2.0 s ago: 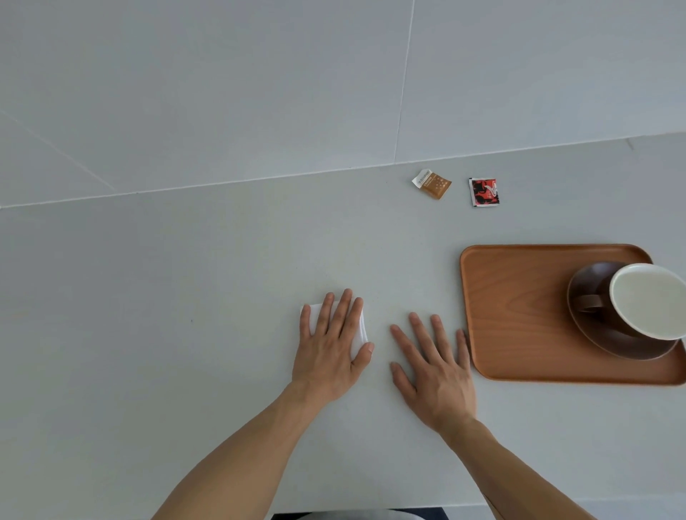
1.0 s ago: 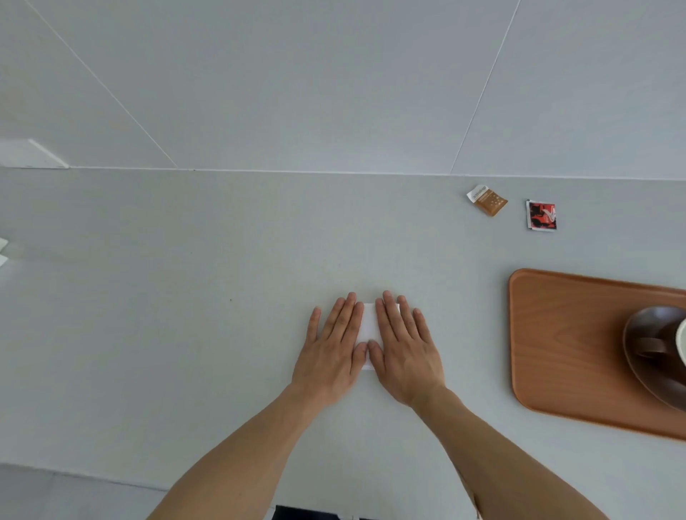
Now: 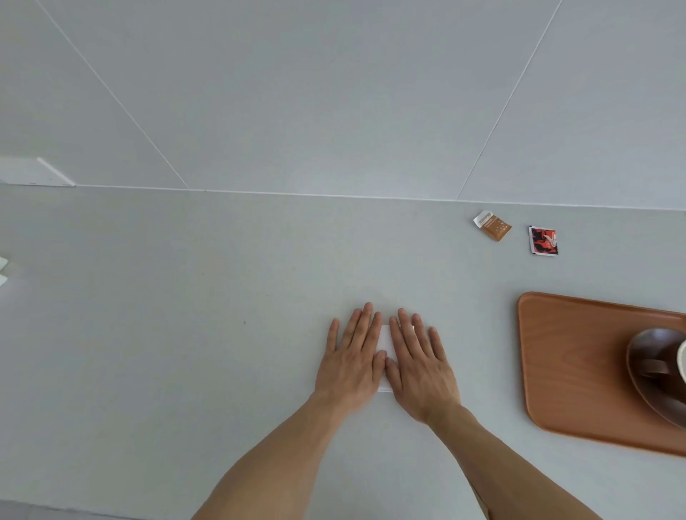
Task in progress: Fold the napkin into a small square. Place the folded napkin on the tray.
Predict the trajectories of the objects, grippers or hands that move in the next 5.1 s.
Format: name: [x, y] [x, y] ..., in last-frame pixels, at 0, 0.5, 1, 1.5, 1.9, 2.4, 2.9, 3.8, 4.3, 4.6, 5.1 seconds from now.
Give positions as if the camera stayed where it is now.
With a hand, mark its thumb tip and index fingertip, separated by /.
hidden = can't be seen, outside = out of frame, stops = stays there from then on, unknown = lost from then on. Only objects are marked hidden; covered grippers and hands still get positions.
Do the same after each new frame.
white folded napkin: [385, 358] [385, 358] [389, 365] [412, 386] [451, 403] [529, 406] [577, 377] [557, 360] [564, 384] [559, 388] [558, 390]
left hand: [377, 349]/[368, 314] [364, 362]/[337, 353] [378, 383]/[353, 373] [382, 382]/[373, 368] [431, 430]/[437, 388] [515, 420]/[506, 376] [552, 378]/[542, 359] [541, 355]/[528, 340] [548, 377]/[543, 356] [538, 393]/[536, 380] [565, 396]/[550, 346]
right hand: [390, 356]/[400, 320] [399, 348]/[409, 309] [393, 362]/[392, 327] [421, 386]/[427, 375] [462, 414]/[472, 396] [574, 446]/[569, 412] [617, 398]/[623, 375] [589, 381]/[592, 350] [594, 404]/[599, 384] [595, 414]/[603, 388] [580, 392]/[577, 354]

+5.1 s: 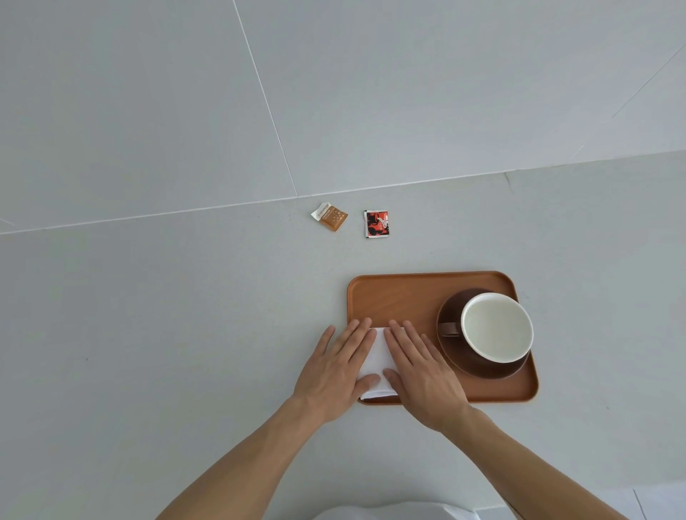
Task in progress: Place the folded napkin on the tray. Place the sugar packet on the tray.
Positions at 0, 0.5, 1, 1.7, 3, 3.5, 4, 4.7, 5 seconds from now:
brown and white sugar packet: [330, 217] [330, 217] [330, 217] [330, 217] [330, 217] [333, 217] [333, 217] [365, 296] [368, 301]
red and black packet: [376, 223] [376, 223] [376, 223] [376, 223] [376, 223] [377, 224] [381, 227] [397, 292] [398, 301]
left hand: [376, 370]/[369, 326] [377, 381]/[368, 332] [378, 381]/[370, 331] [353, 419]/[364, 371] [330, 229]/[309, 222] [340, 214]/[313, 202] [329, 215]/[327, 210] [361, 283]/[364, 284] [364, 284]/[367, 286]
right hand: [388, 364]/[391, 329] [397, 385]/[406, 343] [395, 386]/[404, 341] [411, 419]/[401, 376] [387, 223]/[390, 204] [374, 227]/[376, 203] [387, 220]/[384, 209] [401, 283]/[396, 276] [401, 285]/[397, 278]

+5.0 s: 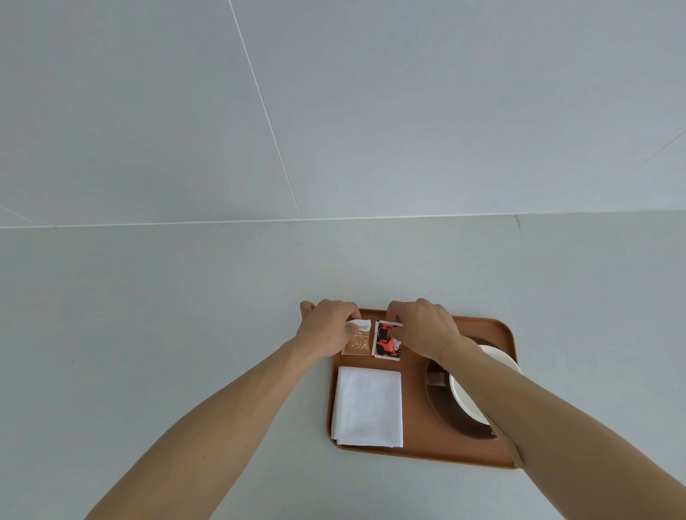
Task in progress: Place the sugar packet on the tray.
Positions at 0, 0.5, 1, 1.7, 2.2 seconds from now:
left hand: [355, 319]/[358, 321] [358, 323]/[358, 315] [359, 338]/[357, 323] [356, 353]/[358, 325] [355, 350]/[357, 327]
right hand: [393, 324]/[390, 316] [388, 321]/[391, 317] [386, 341]/[385, 321] [387, 351]/[386, 326] [390, 355]/[390, 337]

